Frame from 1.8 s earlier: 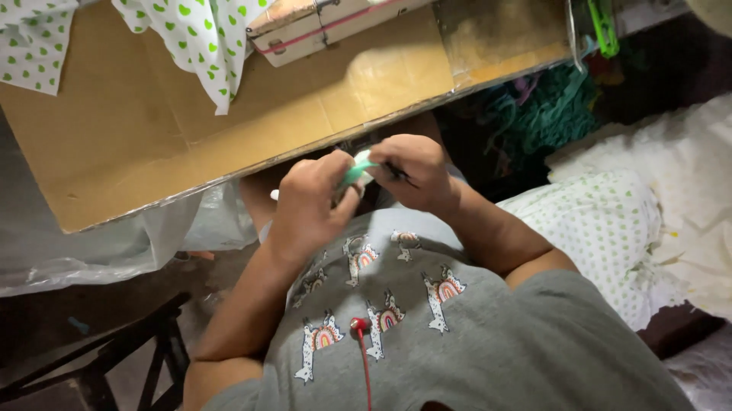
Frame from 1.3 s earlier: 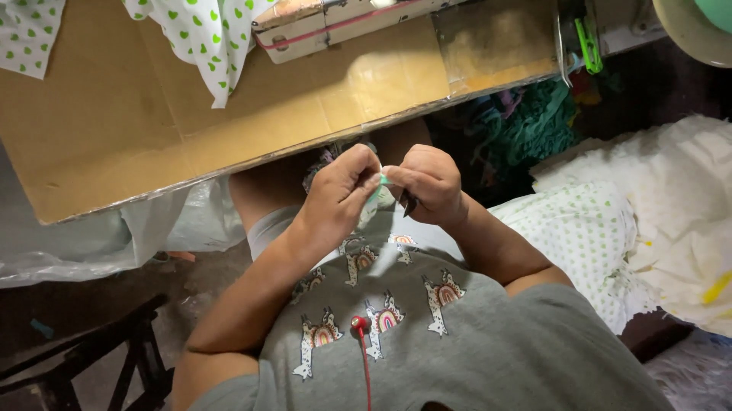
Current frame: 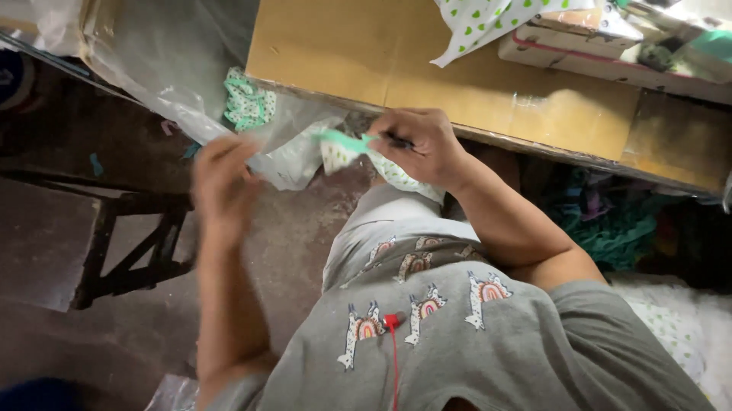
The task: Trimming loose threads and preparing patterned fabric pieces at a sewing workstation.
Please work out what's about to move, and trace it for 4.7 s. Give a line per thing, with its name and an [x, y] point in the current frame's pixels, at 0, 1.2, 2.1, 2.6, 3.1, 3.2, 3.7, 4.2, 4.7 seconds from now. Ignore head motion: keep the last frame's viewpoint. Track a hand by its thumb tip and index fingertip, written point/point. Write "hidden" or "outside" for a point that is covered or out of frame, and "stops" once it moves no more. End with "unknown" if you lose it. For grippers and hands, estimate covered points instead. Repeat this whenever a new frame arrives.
white fabric piece with green hearts: [383, 166] [413, 149] [502, 172] [502, 172] [502, 172] [502, 172] [421, 170] [503, 165] [560, 156]
mint green binding strip: [347, 142] [393, 134] [340, 144] [522, 152] hidden hidden hidden hidden hidden
blue thread snips: [398, 142] [458, 114] [447, 132] [712, 163] stops
left hand: [261, 162]/[254, 142] [207, 327]/[191, 312] [337, 152]/[335, 142] [505, 137]/[502, 146] [533, 160]/[560, 141] [455, 148]/[480, 132] [380, 174]/[379, 168] [455, 172]/[466, 159] [476, 125]/[475, 114]
right hand: [368, 136]/[370, 137] [426, 123]/[435, 122] [437, 139]/[438, 125] [643, 154]/[679, 102] [640, 250]/[641, 252] [692, 279]/[692, 284] [544, 228]/[551, 230] [496, 167]/[495, 138] [562, 129]/[566, 119]

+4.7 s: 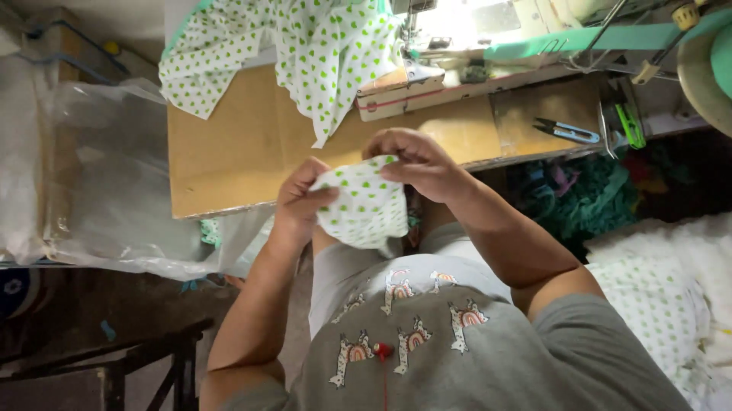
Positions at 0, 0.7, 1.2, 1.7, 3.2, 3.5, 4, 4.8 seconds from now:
white fabric piece with green hearts: [364, 203] [338, 191] [345, 172] [340, 206] [364, 156] [360, 152] [340, 149] [333, 145]
left hand: [333, 192]/[329, 183] [321, 151]/[332, 144] [313, 154]/[309, 146] [320, 192]/[328, 175] [311, 153]/[313, 136] [348, 141]/[333, 101] [316, 101]/[310, 73] [254, 113]/[247, 89]
right hand: [378, 175]/[382, 165] [356, 143]/[334, 120] [356, 137]/[368, 134] [365, 157]/[357, 150] [392, 113]/[398, 118] [367, 115]/[375, 118] [379, 123]/[350, 74] [415, 102]/[414, 87]

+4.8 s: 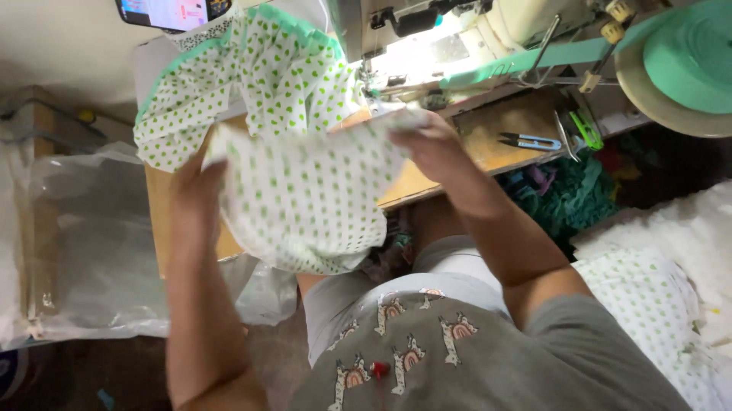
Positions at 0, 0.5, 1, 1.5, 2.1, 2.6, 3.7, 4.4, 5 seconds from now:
white fabric piece with green hearts: [307, 194] [333, 172] [325, 172] [354, 167] [354, 170] [357, 167] [354, 144] [335, 154] [346, 149]
left hand: [228, 169]/[219, 147] [368, 134]/[367, 108] [377, 122]/[377, 99] [333, 85]/[334, 58] [334, 225]/[327, 214] [329, 221]/[337, 200] [369, 125]/[371, 107] stops
right hand: [382, 139]/[379, 126] [371, 156]/[372, 157] [371, 167]/[374, 170] [369, 147]/[365, 149] [391, 141]/[378, 140] [394, 164]/[389, 162] [529, 129]/[521, 122] [548, 110]/[546, 105] [360, 151]/[359, 145]

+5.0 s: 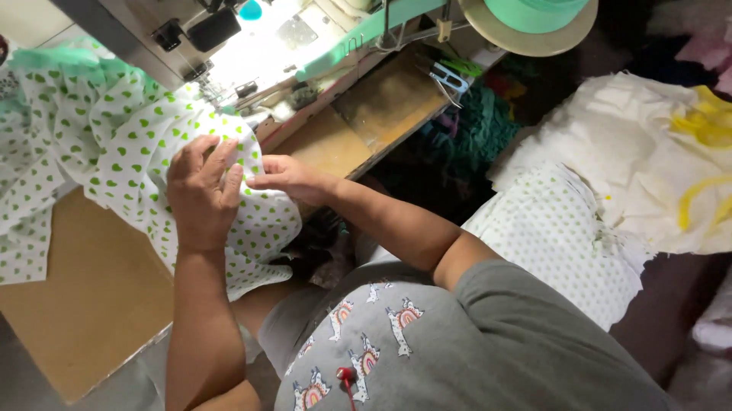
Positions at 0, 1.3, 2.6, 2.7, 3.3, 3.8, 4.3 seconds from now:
white fabric piece with green hearts: [223, 188] [216, 185] [230, 179] [234, 181] [238, 180] [197, 159] [161, 141]
left hand: [238, 162]/[232, 139] [234, 153]/[234, 135] [241, 241]/[248, 234] [238, 251]/[241, 244] [212, 209]/[219, 197] [258, 149]/[249, 131] [238, 149]/[248, 132]
right hand: [242, 183]/[239, 175] [263, 188]/[263, 188] [295, 183]/[271, 178] [293, 177]/[268, 170] [288, 159]/[286, 158] [260, 173]/[276, 161] [248, 185]/[239, 174]

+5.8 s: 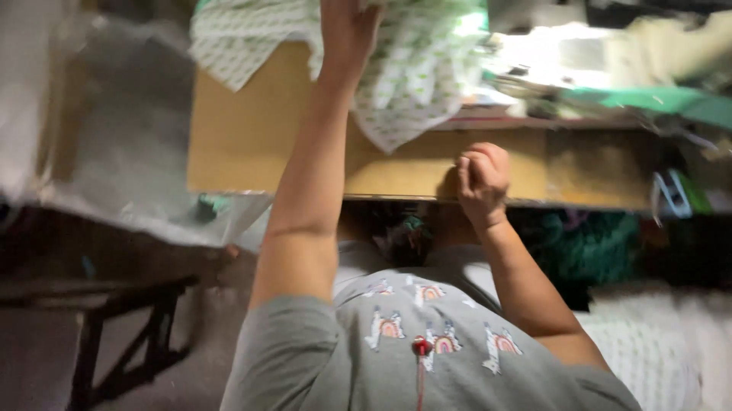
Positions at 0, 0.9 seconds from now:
white fabric piece with green hearts: [412, 80] [334, 105]
heart-print fabric piece with mint trim: [349, 29] [146, 76]
heart-print fabric piece with mint trim: [246, 40] [94, 161]
left hand: [383, 12]/outside [151, 136]/[112, 123]

